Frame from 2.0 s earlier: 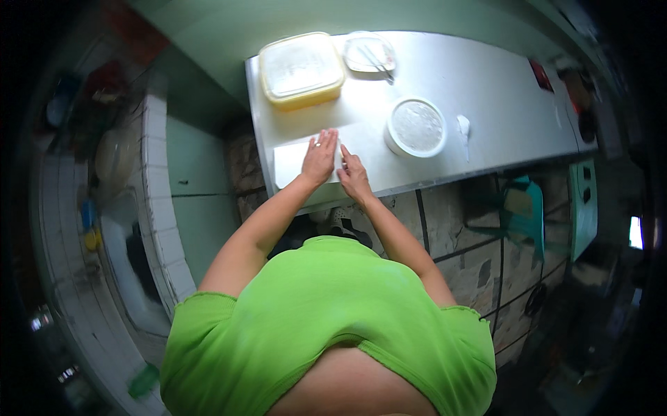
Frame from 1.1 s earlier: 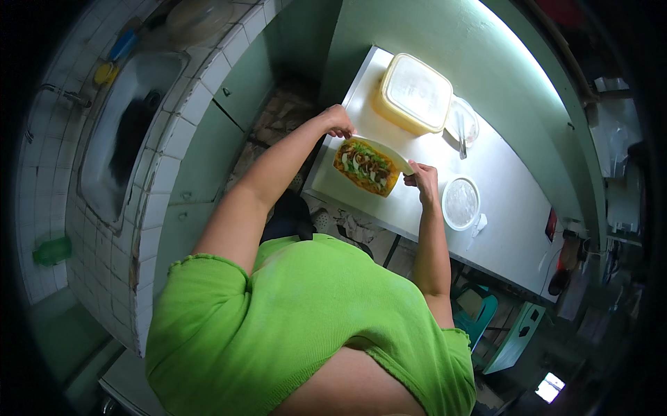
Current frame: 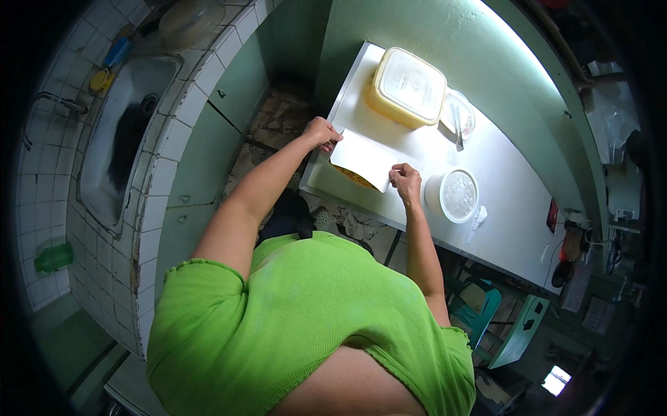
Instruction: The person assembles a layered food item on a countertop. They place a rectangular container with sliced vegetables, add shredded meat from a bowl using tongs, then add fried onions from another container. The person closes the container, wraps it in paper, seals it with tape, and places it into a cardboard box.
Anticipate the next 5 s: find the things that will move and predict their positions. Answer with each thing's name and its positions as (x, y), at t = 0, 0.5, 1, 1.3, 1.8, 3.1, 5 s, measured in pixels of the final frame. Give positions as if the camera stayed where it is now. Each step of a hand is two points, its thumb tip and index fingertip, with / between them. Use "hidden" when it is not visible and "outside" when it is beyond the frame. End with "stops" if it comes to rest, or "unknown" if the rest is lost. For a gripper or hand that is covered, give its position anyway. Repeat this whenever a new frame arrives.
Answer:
left hand: (342, 138)/(335, 139) (339, 140)/(335, 138) (337, 140)/(345, 128) (336, 138)/(346, 133) (337, 137)/(343, 132) (338, 140)/(349, 126) (348, 178)/(373, 170)
right hand: (393, 171)/(393, 169) (393, 172)/(394, 169) (389, 173)/(394, 165) (387, 172)/(387, 170) (388, 173)/(385, 170) (381, 174)/(382, 155) (382, 182)/(387, 166)

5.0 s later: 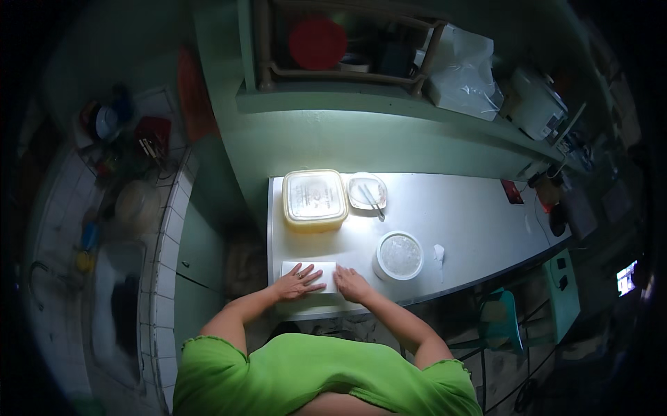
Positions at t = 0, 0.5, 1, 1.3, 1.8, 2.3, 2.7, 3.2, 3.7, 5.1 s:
roll of masking tape: (354, 64) (364, 63) (375, 60) (384, 59) (363, 286) (333, 292) stops
left hand: (308, 294)/(323, 279) (314, 290)/(331, 285) (311, 292)/(330, 287) (309, 291)/(327, 285) (318, 286)/(324, 284) (327, 281)/(329, 286) (331, 287)/(332, 292) (331, 288)/(329, 293) (333, 287)/(331, 291) (333, 285)/(334, 288)
right hand: (335, 284)/(331, 269) (360, 60)/(356, 59) (357, 58)/(363, 57) (396, 61)/(390, 52) (376, 275)/(373, 284) (347, 281)/(343, 285) (346, 284)/(349, 288) (334, 278)/(336, 283) (362, 288)/(365, 292) (370, 282)/(374, 285)

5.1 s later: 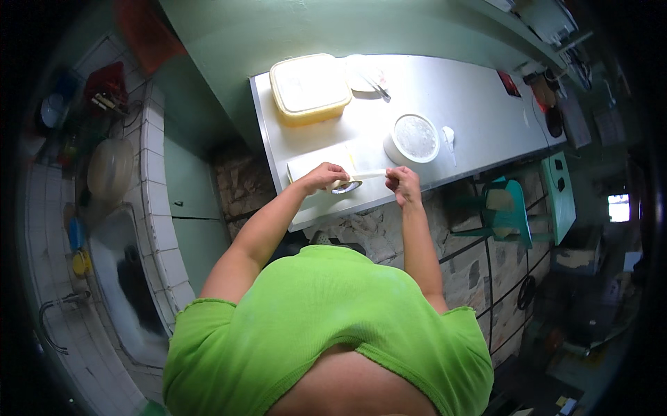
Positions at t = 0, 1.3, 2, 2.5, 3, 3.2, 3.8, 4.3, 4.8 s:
roll of masking tape: (344, 185) (342, 186) (365, 166) outside hidden hidden hidden hidden hidden
strip of masking tape: (369, 175) (352, 180) hidden hidden hidden (343, 181) (331, 183) stops
left hand: (349, 178)/(349, 181) (347, 175)/(346, 177) (331, 179)/(326, 160) (321, 193)/(327, 167) (326, 188)/(326, 158) (324, 188)/(318, 156) (326, 185)/(332, 164) (326, 186)/(331, 164) (321, 177)/(320, 157)
right hand: (388, 169)/(392, 173) (359, 177)/(360, 180) (376, 162)/(380, 144) outside (366, 111)/(362, 110) (340, 176)/(338, 168) (330, 178)/(347, 147) (339, 190)/(342, 185) (333, 184)/(336, 187)

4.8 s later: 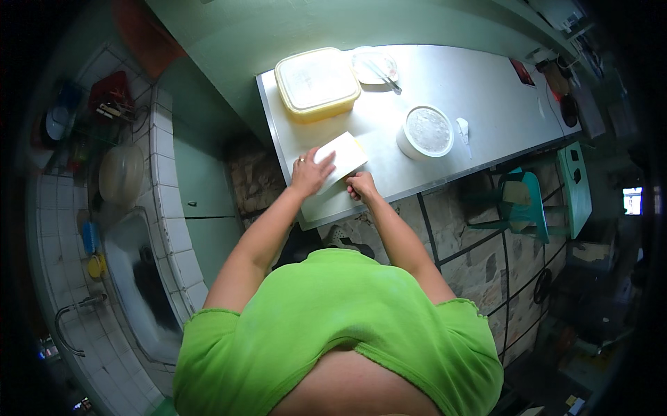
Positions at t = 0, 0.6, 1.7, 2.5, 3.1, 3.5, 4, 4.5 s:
white takeout food box: (333, 162) (326, 168) (342, 176) stops
brown paper bag: hidden hidden hidden hidden (178, 120) (191, 219) (209, 222) (225, 222)
left hand: (334, 173)/(331, 153) (330, 159)/(331, 163) (346, 174)/(347, 160) unknown
right hand: (346, 180)/(349, 183) (342, 180)/(342, 184) outside unknown

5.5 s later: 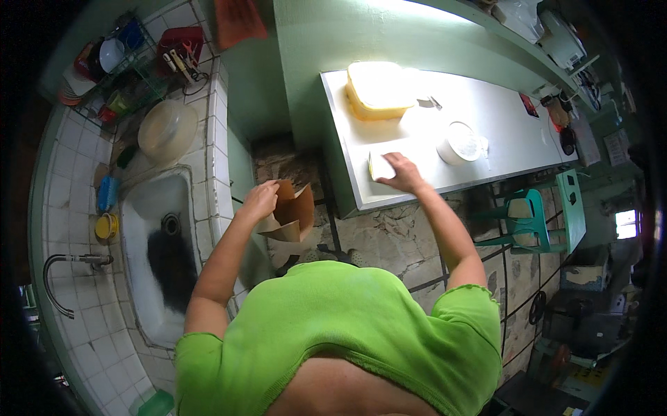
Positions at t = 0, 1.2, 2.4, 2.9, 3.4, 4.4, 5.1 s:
white takeout food box: (390, 166) (375, 189) (325, 173) hidden hidden hidden hidden
brown paper bag: (287, 212) (293, 140) (290, 150) (333, 165) (348, 219) (418, 134) (468, 137)
left hand: (273, 195)/(276, 188) (284, 145)/(292, 132) (297, 185)/(314, 155) (345, 206)/(353, 177) (298, 155)/(307, 164) (354, 150)/(361, 153) (452, 136)/(455, 133)
right hand: (378, 186)/(377, 160) (388, 202)/(386, 194) (326, 175)/(323, 169) (333, 165)/(320, 162) (344, 210)/(342, 190) (455, 135)/(456, 133) (482, 143)/(484, 145)

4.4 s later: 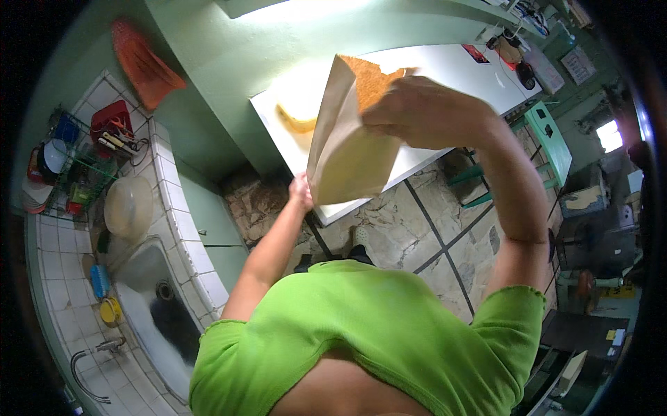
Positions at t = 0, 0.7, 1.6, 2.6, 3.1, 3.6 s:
brown paper bag: (352, 135) (405, 120) (387, 129) (378, 127) (377, 136) (365, 143)
left hand: (303, 166)/(313, 165) (385, 127)/(388, 123) (342, 117)/(343, 111) (353, 129)/(349, 120) (382, 108)/(384, 103) (350, 169)/(341, 154)
right hand: (376, 136)/(378, 131) (436, 109)/(440, 111) (408, 103)/(396, 93) (406, 117)/(402, 109) (371, 144)/(370, 141) (382, 145)/(378, 129)

